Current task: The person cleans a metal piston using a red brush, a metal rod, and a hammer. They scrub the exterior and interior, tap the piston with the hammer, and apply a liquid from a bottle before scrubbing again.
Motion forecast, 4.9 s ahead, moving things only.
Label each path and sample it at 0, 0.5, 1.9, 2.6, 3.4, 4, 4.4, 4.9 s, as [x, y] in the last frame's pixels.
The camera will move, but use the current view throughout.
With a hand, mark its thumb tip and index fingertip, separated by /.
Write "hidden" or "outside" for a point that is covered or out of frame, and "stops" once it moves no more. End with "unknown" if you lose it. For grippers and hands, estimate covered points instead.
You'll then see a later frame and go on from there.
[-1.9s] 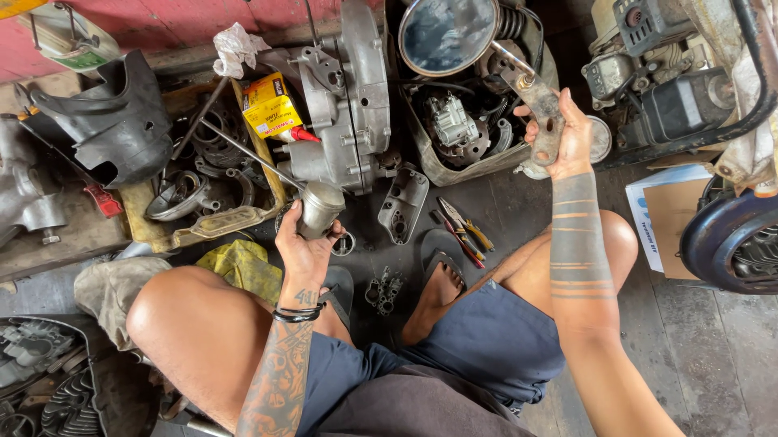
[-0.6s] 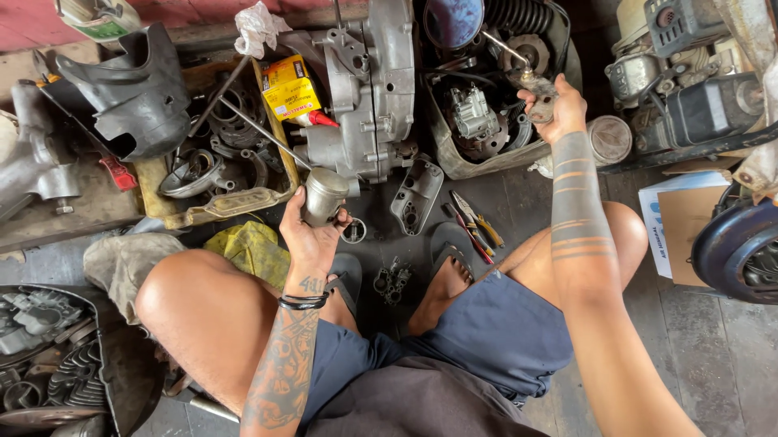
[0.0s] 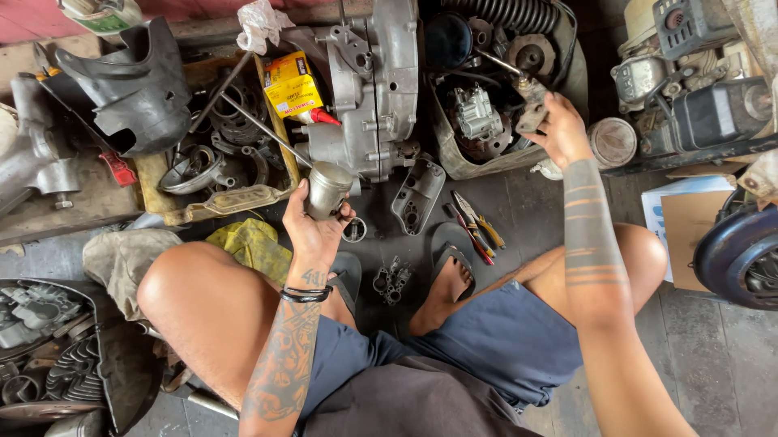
silver metal piston: [327, 191] [333, 191] [362, 216] [358, 199] stops
red-handled brush: [472, 235] [477, 230] [502, 204] [436, 239] [381, 294] [389, 261] [388, 273] [362, 311]
round mirror with stem and metal bracket: [497, 61] [489, 78] stops
left hand: [299, 177]/[332, 182] [305, 178]/[339, 185] [329, 214]/[362, 203] [347, 218]/[340, 153] [301, 175]/[340, 164] [300, 173]/[340, 165] [304, 174]/[345, 166] [310, 175]/[349, 168]
right hand: [550, 90]/[552, 95] [480, 227]/[487, 203] [532, 214]/[532, 210] [475, 168]/[467, 154] [413, 201]/[424, 199] [422, 178]/[439, 172] [420, 184]/[440, 178] [400, 209]/[424, 197]

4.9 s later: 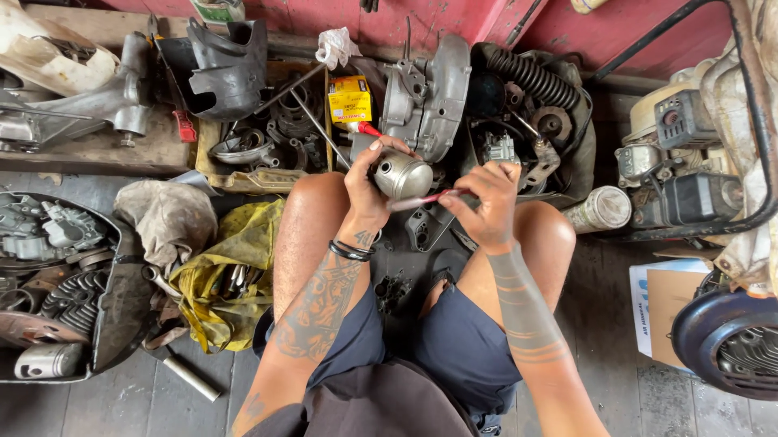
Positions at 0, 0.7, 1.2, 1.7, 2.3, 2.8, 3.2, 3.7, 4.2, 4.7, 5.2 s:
silver metal piston: [402, 176] [406, 178] [405, 178] [407, 177] [411, 174] [412, 179] [406, 188] [409, 193] stops
red-handled brush: [438, 198] [443, 198] [466, 177] [446, 193] [454, 186] [452, 198] [471, 183] [468, 192] [461, 204] [455, 213] [476, 191]
left hand: [372, 144]/[403, 150] [377, 145]/[406, 149] [380, 143]/[408, 148] [378, 143]/[406, 149] [398, 153]/[411, 155] [394, 153]/[411, 158] [391, 162]/[412, 162] [395, 171]/[416, 171] [404, 177]/[424, 177] stops
right hand: [441, 189]/[459, 191] [445, 192]/[468, 192] [457, 182]/[480, 183] [447, 189]/[471, 190] [457, 182]/[482, 185] [454, 186]/[481, 191] [465, 188]/[489, 186] [465, 197]/[487, 191] [462, 204]/[483, 193] [456, 213]/[475, 199] [466, 201]/[489, 188]

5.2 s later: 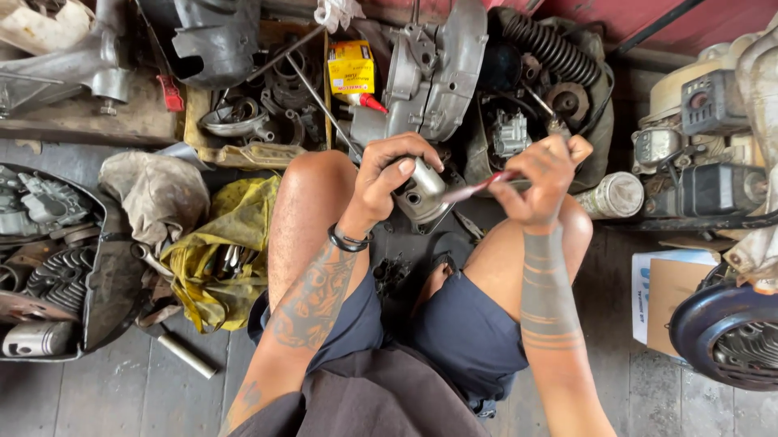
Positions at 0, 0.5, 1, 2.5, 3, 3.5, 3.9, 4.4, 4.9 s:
silver metal piston: [421, 188] [425, 176] [412, 171] [421, 143] [424, 142] [421, 138] [418, 138] stops
red-handled brush: [489, 182] [479, 183] [456, 192] [476, 146] [480, 138] [460, 159] [484, 138] [476, 149] [453, 167]
left hand: [412, 162]/[438, 165] [408, 147]/[435, 152] [392, 135]/[413, 138] [397, 125]/[413, 122] [402, 127]/[411, 124] [412, 137]/[403, 118] [412, 138]/[400, 118] [401, 130]/[399, 119] [392, 121]/[401, 116]
right hand: [478, 193]/[502, 178] [479, 191]/[504, 173] [459, 196]/[488, 176] [469, 146]/[491, 153] [471, 144]/[494, 151] [466, 154]/[490, 161] [473, 144]/[497, 154] [469, 149]/[492, 158] [453, 160]/[475, 166]

